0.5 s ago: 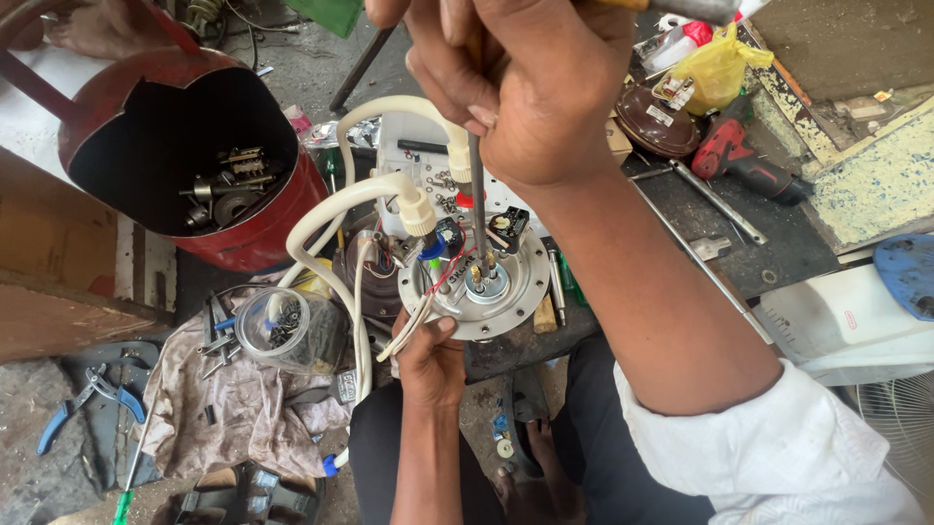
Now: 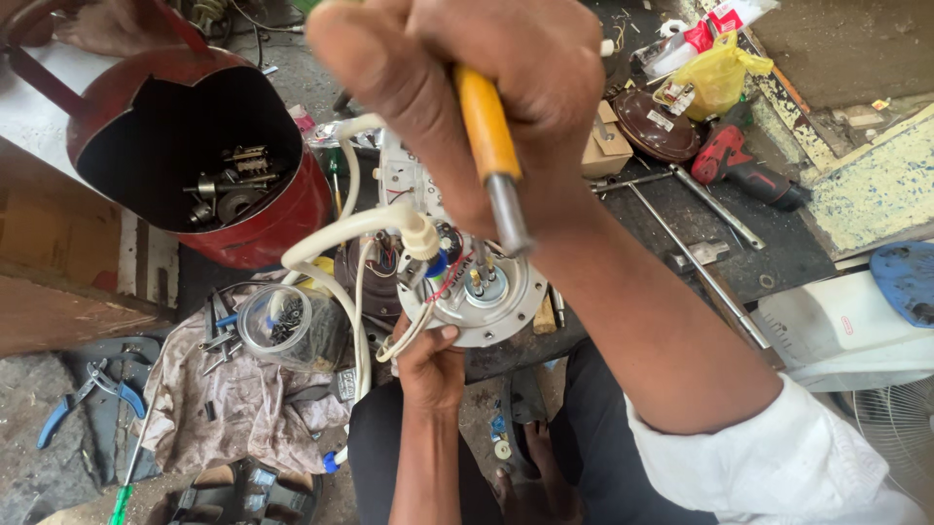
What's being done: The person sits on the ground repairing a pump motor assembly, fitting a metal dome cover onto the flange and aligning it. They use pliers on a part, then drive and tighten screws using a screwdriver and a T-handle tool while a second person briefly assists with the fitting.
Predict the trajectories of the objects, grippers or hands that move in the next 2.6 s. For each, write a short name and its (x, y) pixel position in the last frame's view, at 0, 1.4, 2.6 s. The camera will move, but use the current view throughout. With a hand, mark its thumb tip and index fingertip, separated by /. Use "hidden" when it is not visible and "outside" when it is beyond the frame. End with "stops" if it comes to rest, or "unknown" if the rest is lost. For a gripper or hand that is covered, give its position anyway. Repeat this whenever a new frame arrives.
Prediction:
yellow T-handle socket wrench: (485, 128) (521, 88) (578, 72)
right hand: (337, 50)/(394, 86) (508, 104)/(578, 48) (573, 91)/(554, 74)

